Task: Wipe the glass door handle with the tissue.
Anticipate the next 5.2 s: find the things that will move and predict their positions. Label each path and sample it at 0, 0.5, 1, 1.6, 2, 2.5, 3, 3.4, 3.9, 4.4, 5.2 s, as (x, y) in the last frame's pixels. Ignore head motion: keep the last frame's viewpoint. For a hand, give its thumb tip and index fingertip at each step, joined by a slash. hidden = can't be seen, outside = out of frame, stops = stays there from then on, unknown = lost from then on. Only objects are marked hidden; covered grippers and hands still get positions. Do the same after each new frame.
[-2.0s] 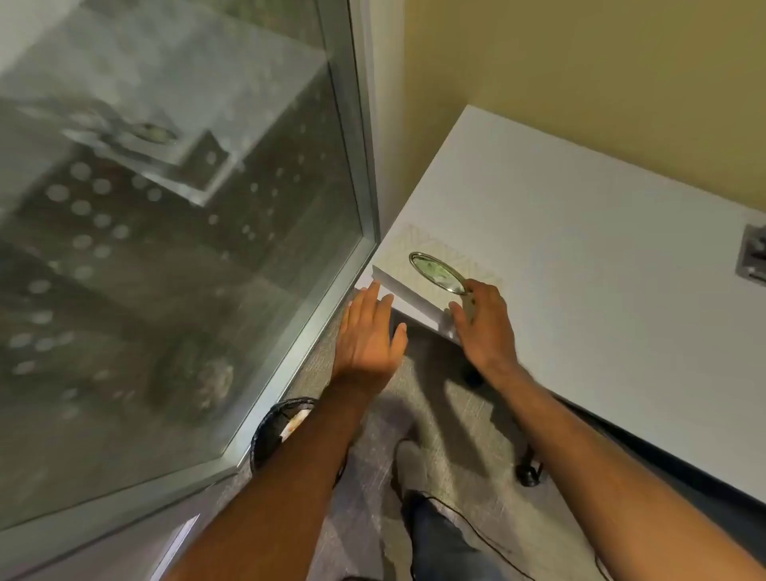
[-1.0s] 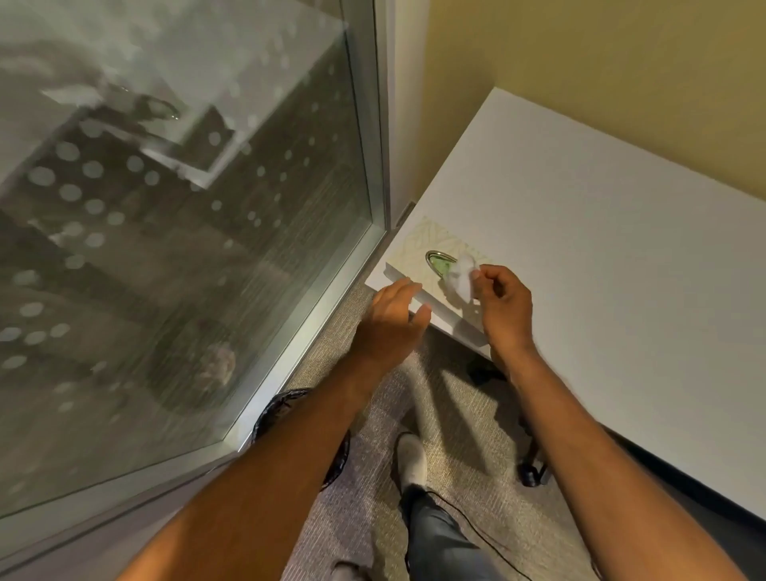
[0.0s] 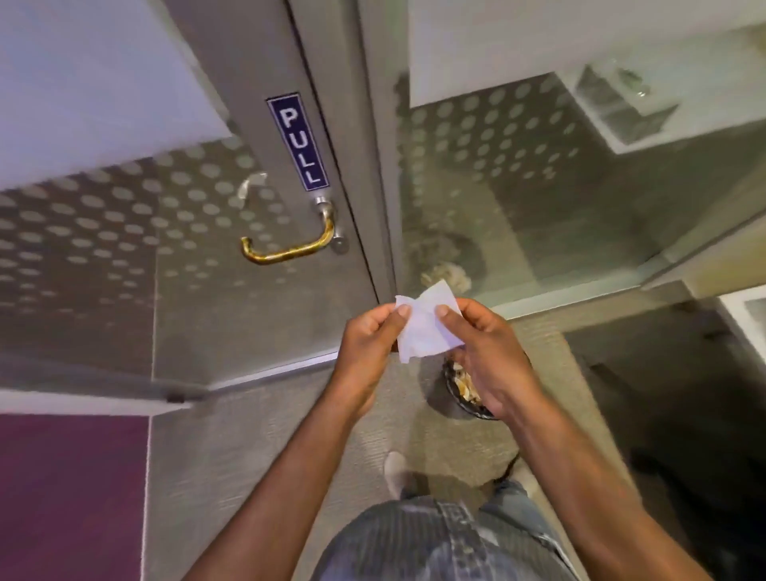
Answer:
white paper tissue: (426, 322) (304, 338) (273, 243) (240, 258) hidden hidden hidden hidden hidden hidden (253, 244)
left hand: (406, 309)/(422, 315) (276, 317)/(281, 324) (187, 232)/(186, 220) (65, 67)/outside (60, 65)/outside (78, 69)/outside (78, 69)/outside (79, 69)/outside (78, 69)/outside (77, 69)/outside (75, 69)/outside
right hand: (439, 310)/(431, 308) (310, 317)/(298, 315) (284, 222)/(270, 221) (245, 268)/(241, 227) (281, 286)/(270, 247) (273, 270)/(267, 241) (257, 253)/(260, 248) (287, 282)/(263, 233) (275, 273)/(269, 249) (274, 263)/(264, 253) (235, 255)/(278, 251)

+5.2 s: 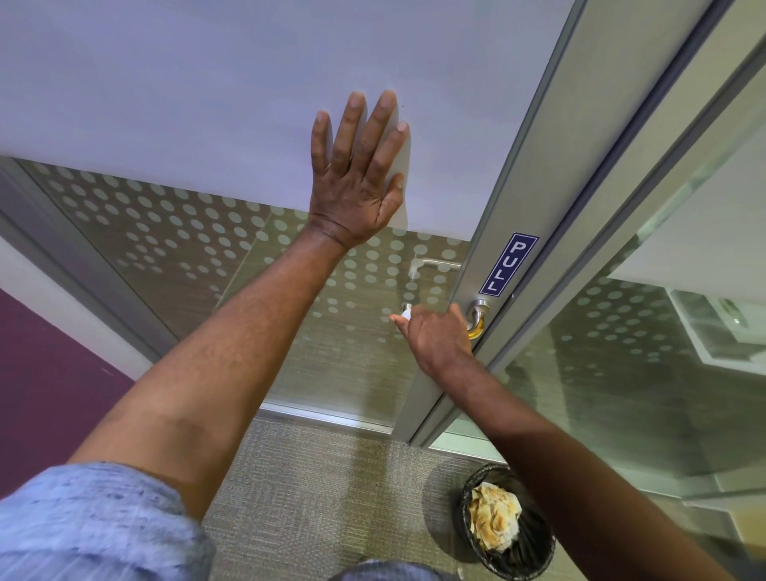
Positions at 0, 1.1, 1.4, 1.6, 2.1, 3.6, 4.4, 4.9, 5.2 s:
white paper tissue: (407, 313) (420, 329) hidden hidden hidden (436, 338) (451, 338) stops
right hand: (394, 316)/(420, 325) (418, 334)/(431, 331) (432, 336)/(430, 332) (408, 331)/(429, 331) (426, 333)/(436, 334) (435, 334)/(449, 336) (469, 343)/(467, 335) (472, 351)/(456, 331) (462, 352)/(457, 324)

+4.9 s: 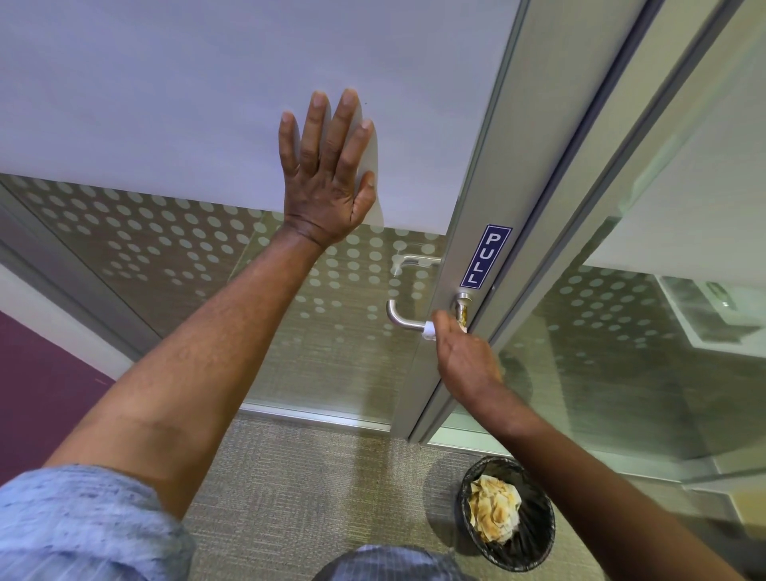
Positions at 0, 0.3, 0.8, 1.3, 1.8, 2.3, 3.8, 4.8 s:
white paper tissue: (431, 329) (433, 330) (443, 328) (446, 319) (458, 313) (456, 311) (464, 308) (466, 313)
right hand: (456, 343)/(439, 324) (445, 344)/(440, 317) (447, 328)/(453, 325) (441, 321)/(436, 310) (475, 311)/(447, 311) (470, 299)/(451, 313) (467, 305)/(452, 311) (465, 312)/(448, 311)

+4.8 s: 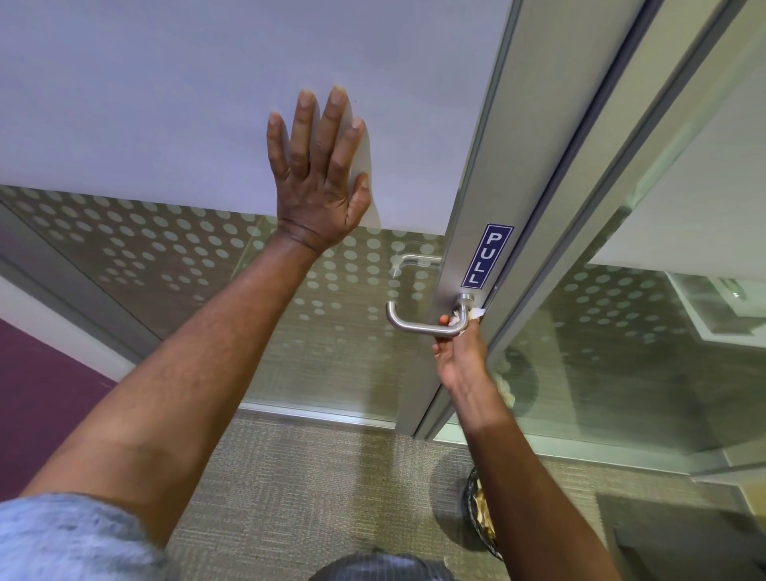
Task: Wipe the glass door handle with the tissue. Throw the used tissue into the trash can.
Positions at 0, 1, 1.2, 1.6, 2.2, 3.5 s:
white paper tissue: (468, 315) (424, 322) (435, 323) (471, 326) (443, 335) (569, 481)
left hand: (358, 167)/(346, 113) (358, 169)/(344, 115) (356, 172)/(344, 118) (361, 175)/(349, 121) (366, 180)/(354, 121) (566, 439)/(559, 414)
right hand: (467, 313)/(450, 313) (403, 311)/(394, 307) (420, 314)/(413, 313) (464, 316)/(448, 321) (449, 333)/(418, 331) (583, 492)/(573, 484)

